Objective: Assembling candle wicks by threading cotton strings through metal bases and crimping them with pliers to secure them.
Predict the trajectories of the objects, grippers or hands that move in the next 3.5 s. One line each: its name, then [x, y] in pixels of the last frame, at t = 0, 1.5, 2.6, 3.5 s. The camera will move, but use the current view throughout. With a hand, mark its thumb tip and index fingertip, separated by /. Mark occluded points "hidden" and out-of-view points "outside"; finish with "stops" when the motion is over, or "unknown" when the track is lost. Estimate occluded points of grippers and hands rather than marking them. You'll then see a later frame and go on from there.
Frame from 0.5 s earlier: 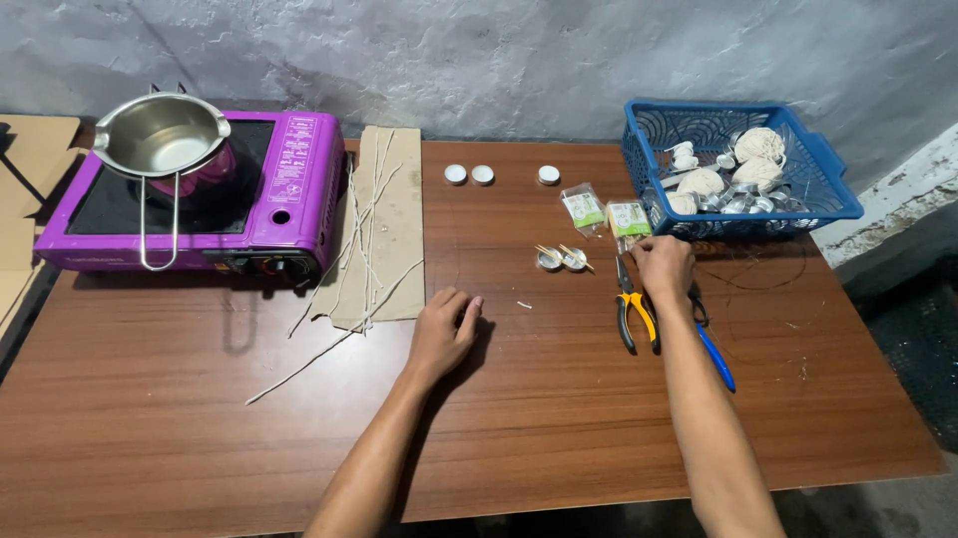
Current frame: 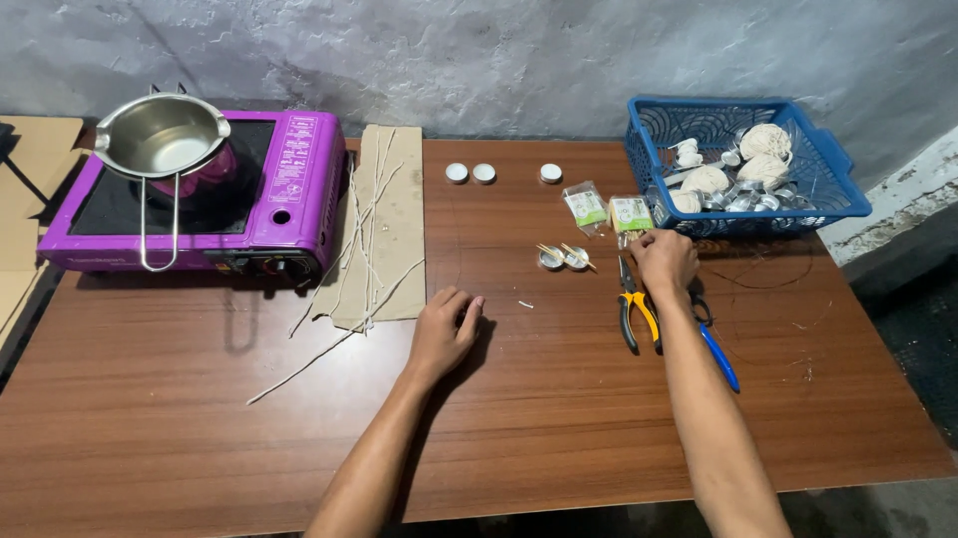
left hand: [480, 298]/[475, 314] [478, 299]/[474, 311] [499, 323]/[504, 309] [497, 326]/[502, 328]
right hand: [638, 244]/[636, 245] [642, 249]/[643, 249] [537, 338]/[541, 336] [535, 322]/[540, 328]

